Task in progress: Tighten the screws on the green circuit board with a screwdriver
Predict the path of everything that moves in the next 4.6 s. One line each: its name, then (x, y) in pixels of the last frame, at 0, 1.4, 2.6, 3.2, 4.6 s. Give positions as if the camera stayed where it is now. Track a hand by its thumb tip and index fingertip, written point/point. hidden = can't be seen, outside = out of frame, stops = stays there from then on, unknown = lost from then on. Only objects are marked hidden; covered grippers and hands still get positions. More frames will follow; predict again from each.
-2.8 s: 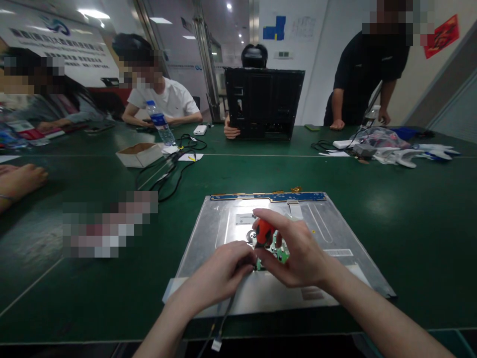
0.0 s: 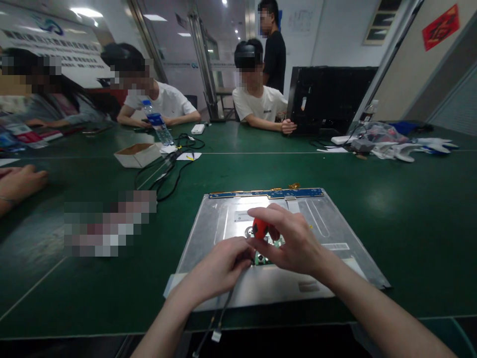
right hand: (254, 241)/(247, 217) (246, 253)/(245, 216) (250, 236)/(253, 230) (251, 247)/(257, 235) (238, 236)/(263, 230)

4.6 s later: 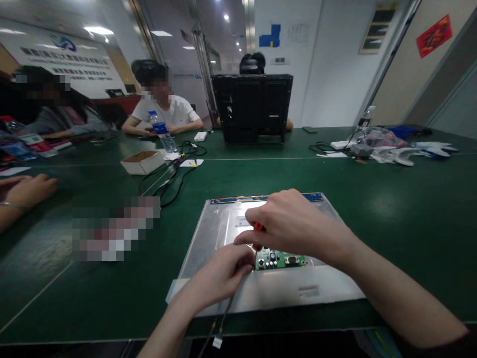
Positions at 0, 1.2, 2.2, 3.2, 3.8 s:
orange and black screwdriver: (258, 228) (256, 234) stops
right hand: (238, 240)/(263, 234) (246, 243)/(255, 236) (253, 245)/(253, 238) stops

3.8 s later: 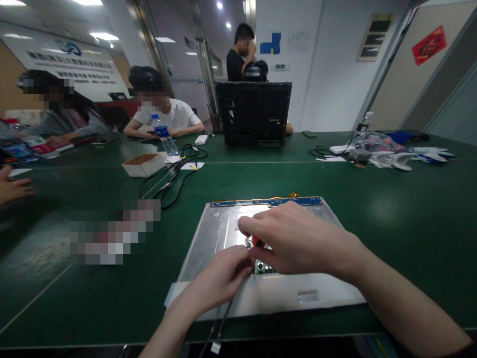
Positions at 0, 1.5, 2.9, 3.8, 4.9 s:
right hand: (255, 250)/(254, 244) (260, 254)/(255, 247) (242, 247)/(254, 244) (250, 260)/(247, 248) (240, 256)/(255, 245)

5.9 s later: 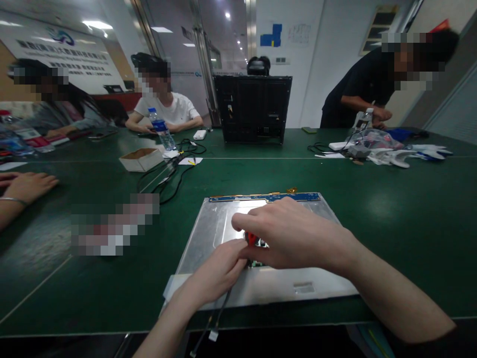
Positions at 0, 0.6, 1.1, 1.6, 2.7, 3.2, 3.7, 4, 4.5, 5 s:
left hand: (249, 252)/(253, 263) (251, 251)/(254, 263) (250, 253)/(254, 264) (249, 255)/(252, 265) (246, 267)/(249, 268) stops
right hand: (246, 248)/(247, 239) (247, 242)/(251, 237) (241, 240)/(249, 233) (246, 247)/(251, 235) (248, 241)/(248, 234) (248, 244)/(244, 231) (244, 246)/(247, 236) (247, 247)/(250, 240) (252, 243)/(251, 238) (252, 240)/(249, 235)

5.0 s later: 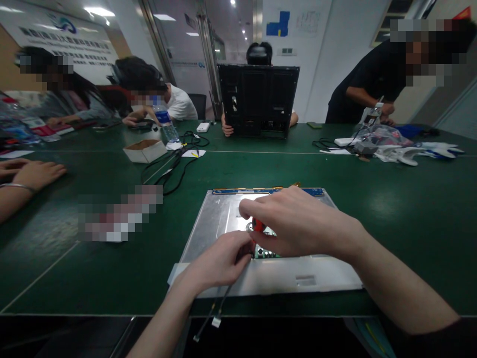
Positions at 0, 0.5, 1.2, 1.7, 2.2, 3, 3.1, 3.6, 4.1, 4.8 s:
right hand: (256, 231)/(253, 226) (258, 233)/(255, 225) (254, 231)/(253, 224) (257, 230)/(255, 222) (255, 233)/(252, 222) (253, 231)/(249, 225) (251, 237)/(250, 229) (246, 236)/(259, 228) (263, 228)/(260, 226) (249, 236)/(242, 227)

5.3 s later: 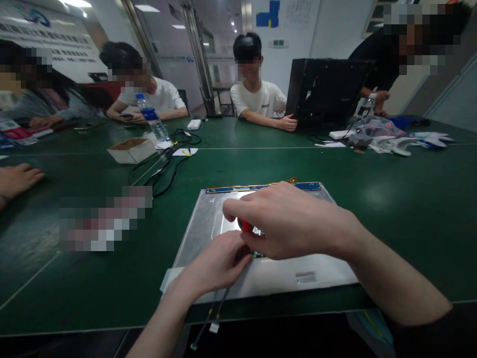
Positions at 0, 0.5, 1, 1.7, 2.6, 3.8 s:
orange and black screwdriver: (246, 225) (245, 224) (247, 219) (250, 223) (255, 220) (251, 224)
right hand: (249, 231)/(242, 228) (245, 229)/(241, 225) (242, 227)/(240, 219) (250, 230)/(245, 224) (241, 229)/(253, 222) (250, 231)/(250, 229)

